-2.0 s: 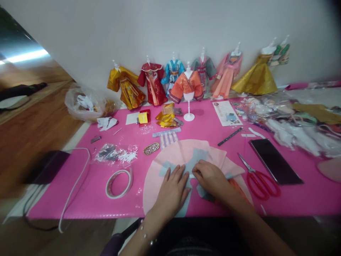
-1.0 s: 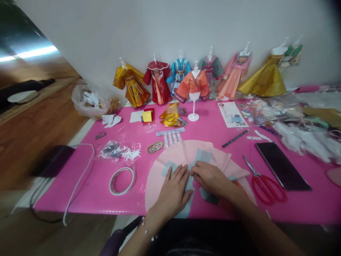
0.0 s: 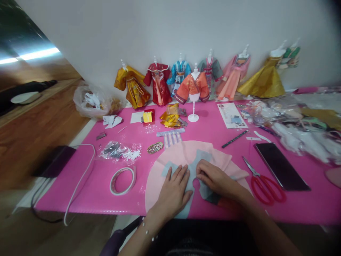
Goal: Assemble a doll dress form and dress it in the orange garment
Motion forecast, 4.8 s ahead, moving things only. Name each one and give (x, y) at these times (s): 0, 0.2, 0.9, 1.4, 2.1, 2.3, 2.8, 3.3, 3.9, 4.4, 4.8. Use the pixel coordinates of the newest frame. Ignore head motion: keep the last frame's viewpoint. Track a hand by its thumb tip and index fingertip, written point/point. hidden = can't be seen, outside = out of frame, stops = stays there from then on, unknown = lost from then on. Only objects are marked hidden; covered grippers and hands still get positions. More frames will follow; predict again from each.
left hand: (191, 192)/(191, 172) (191, 192)/(191, 172) (194, 181)/(195, 187) (193, 177)/(195, 181) (205, 206)/(204, 189) (204, 206)/(204, 190) (204, 207)/(204, 190) (199, 200)/(200, 184) (201, 197)/(202, 184) (197, 194)/(199, 184) (195, 192)/(197, 185)

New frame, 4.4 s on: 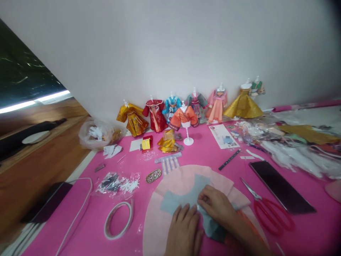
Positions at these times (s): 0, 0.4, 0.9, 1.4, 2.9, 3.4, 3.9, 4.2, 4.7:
orange doll skirt with pink and grey-blue layers: (193, 200) (193, 200) (193, 201) (194, 208) (212, 216) (211, 219) (209, 219) stops
small white piece of tape: (198, 207) (197, 207) (197, 207) (197, 208) (200, 219) (206, 227) hidden hidden hidden
left hand: (201, 228)/(202, 215) (199, 226)/(200, 217) (194, 224)/(199, 216) (155, 210)/(154, 211) (198, 241)/(198, 226) (198, 226)/(202, 220) (207, 224)/(204, 211) (213, 230)/(211, 222) (212, 232)/(209, 226)
right hand: (201, 200)/(200, 203) (202, 204)/(199, 202) (203, 204)/(199, 202) (214, 208)/(212, 212) outside (220, 226)/(215, 221) (210, 220)/(217, 232) (208, 222)/(215, 234) (207, 229)/(216, 242)

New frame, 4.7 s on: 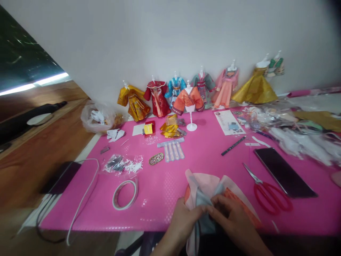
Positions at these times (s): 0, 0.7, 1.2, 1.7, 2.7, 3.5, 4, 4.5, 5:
orange doll skirt with pink and grey-blue layers: (207, 198) (209, 203) (208, 203) (209, 204) (208, 204) (207, 203) (207, 202) (207, 205) (210, 206)
left hand: (210, 208)/(208, 203) (209, 210)/(207, 208) (211, 212)/(208, 211) (213, 215)/(209, 211) (214, 215)/(210, 211) (214, 213)/(208, 205) (216, 215)/(209, 212) (212, 210)/(208, 208) (205, 201)/(199, 201)
right hand: (205, 205)/(214, 217) (208, 209)/(215, 217) (209, 211)/(217, 217) (206, 214)/(216, 218) (208, 214)/(214, 219) (217, 214)/(214, 219) (217, 214)/(216, 222) (215, 204)/(222, 217) (263, 183)/(260, 181)

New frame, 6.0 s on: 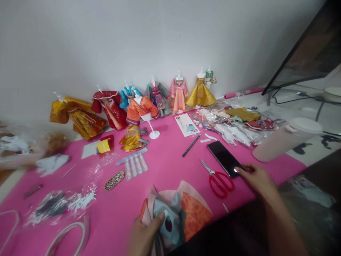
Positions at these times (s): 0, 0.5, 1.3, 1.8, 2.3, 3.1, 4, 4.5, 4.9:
left hand: (164, 209)/(162, 209) (167, 211)/(164, 212) (184, 222)/(181, 218) (184, 222)/(181, 222) (183, 222)/(180, 212) (177, 217)/(178, 219) (184, 220)/(179, 221) (184, 222)/(178, 227) (184, 224)/(178, 225)
right hand: (236, 167)/(240, 167) (240, 167)/(243, 165) (183, 220)/(191, 229) (180, 219)/(189, 230) (181, 219)/(191, 230) (183, 214)/(191, 227) (181, 216)/(190, 226) (180, 220)/(190, 228) (180, 220)/(192, 228)

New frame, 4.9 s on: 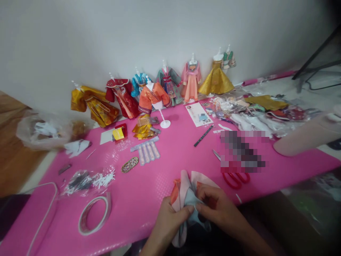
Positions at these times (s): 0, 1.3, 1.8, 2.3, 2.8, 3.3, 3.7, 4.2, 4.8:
left hand: (197, 207)/(189, 208) (197, 211)/(191, 207) (198, 211)/(192, 210) (199, 215)/(193, 207) (198, 218)/(193, 209) (199, 219)/(192, 212) (198, 218)/(192, 213) (198, 218)/(192, 211) (193, 208)/(190, 204)
right hand: (193, 204)/(204, 211) (195, 207)/(207, 213) (195, 210)/(206, 215) (195, 212)/(207, 217) (194, 215)/(207, 219) (193, 217)/(207, 219) (193, 215)/(206, 219) (192, 215)/(205, 219) (199, 208)/(196, 214)

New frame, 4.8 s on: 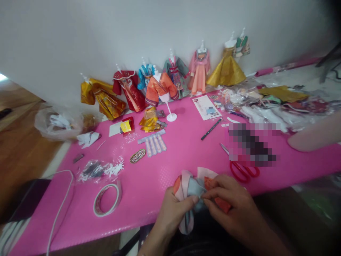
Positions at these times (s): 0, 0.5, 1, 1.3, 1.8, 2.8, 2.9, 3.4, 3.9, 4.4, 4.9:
left hand: (201, 197)/(197, 193) (203, 198)/(197, 196) (203, 199)/(199, 195) (200, 200)/(198, 195) (201, 197)/(195, 196) (203, 198)/(196, 198) (204, 199)/(196, 199) (205, 200)/(195, 198) (201, 198)/(196, 194) (201, 195)/(198, 185) (204, 196)/(197, 195)
right hand: (206, 197)/(203, 202) (206, 197)/(204, 204) (209, 197)/(206, 206) (207, 190)/(204, 191) (202, 193)/(209, 203) (201, 197)/(211, 205) (201, 196)/(211, 204) (201, 196)/(212, 204) (202, 196)/(208, 201) (206, 197)/(203, 203) (207, 196)/(204, 203)

